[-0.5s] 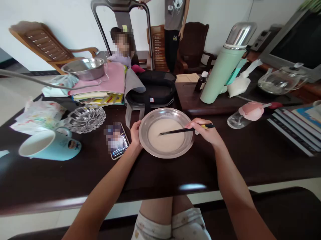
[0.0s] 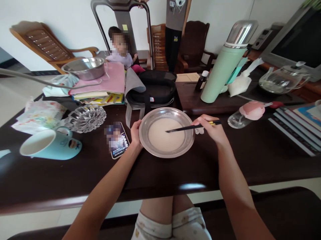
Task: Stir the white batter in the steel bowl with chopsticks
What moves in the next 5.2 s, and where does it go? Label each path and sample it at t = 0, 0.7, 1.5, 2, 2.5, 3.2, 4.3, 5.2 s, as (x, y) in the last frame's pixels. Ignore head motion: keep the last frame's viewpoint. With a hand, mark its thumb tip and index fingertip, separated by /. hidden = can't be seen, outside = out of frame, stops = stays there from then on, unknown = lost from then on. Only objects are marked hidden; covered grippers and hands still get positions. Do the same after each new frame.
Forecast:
black chopsticks with gold bands: (193, 127) (189, 128) (192, 127) (197, 129) (188, 132) (191, 131) (194, 131) (187, 130)

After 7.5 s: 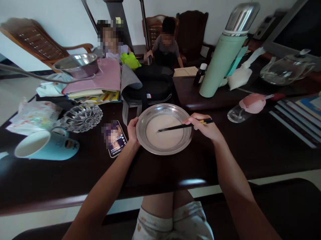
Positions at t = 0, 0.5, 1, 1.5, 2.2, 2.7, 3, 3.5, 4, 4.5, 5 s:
black chopsticks with gold bands: (185, 126) (194, 123) (192, 127) (187, 125) (189, 127) (190, 125) (187, 125) (194, 123) (197, 125) (186, 126) (194, 122)
right hand: (190, 118)/(188, 126) (194, 113)/(193, 122) (192, 115)/(191, 125) (191, 116)/(189, 125) (192, 116)/(190, 126) (193, 115)/(192, 124) (191, 117)/(189, 125) (196, 112)/(193, 122) (196, 113)/(195, 123) (191, 118)/(189, 124) (195, 113)/(193, 122)

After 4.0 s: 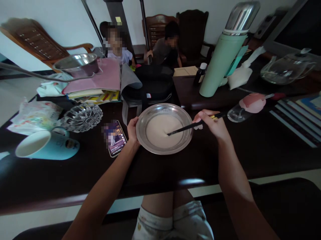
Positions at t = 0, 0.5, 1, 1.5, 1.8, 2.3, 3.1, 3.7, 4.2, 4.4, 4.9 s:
black chopsticks with gold bands: (197, 124) (186, 125) (193, 122) (194, 125) (196, 122) (187, 126) (186, 124) (189, 128) (188, 123) (189, 127) (188, 123)
right hand: (195, 112)/(194, 123) (190, 117)/(188, 124) (194, 112)/(193, 122) (193, 113)/(192, 124) (195, 111)/(194, 121) (190, 116)/(189, 125) stops

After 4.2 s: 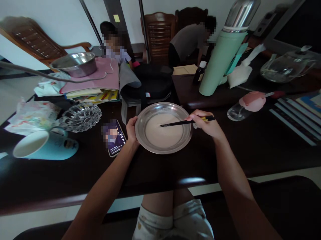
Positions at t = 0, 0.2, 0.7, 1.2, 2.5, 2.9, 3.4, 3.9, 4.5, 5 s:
black chopsticks with gold bands: (188, 122) (189, 127) (187, 122) (195, 124) (185, 125) (185, 125) (195, 123) (190, 127) (194, 122) (191, 126)

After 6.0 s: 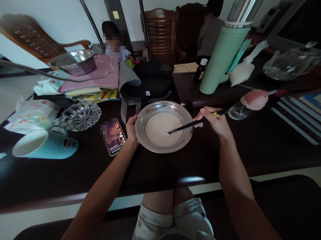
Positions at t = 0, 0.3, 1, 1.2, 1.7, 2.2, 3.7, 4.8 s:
black chopsticks with gold bands: (198, 122) (192, 120) (185, 123) (197, 122) (188, 125) (185, 123) (185, 126) (190, 127)
right hand: (195, 109)/(194, 121) (193, 111)/(191, 119) (189, 116)/(187, 123) (195, 110)/(194, 121) (192, 114)/(189, 123) (189, 116)/(187, 123) (189, 116)/(188, 124) (192, 115)/(190, 124)

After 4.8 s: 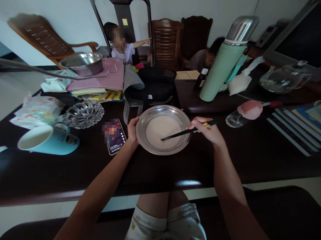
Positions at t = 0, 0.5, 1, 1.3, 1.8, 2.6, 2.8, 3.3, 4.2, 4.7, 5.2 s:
black chopsticks with gold bands: (189, 131) (186, 127) (193, 127) (187, 126) (194, 125) (193, 125) (185, 131) (186, 127) (192, 128) (192, 131) (184, 130)

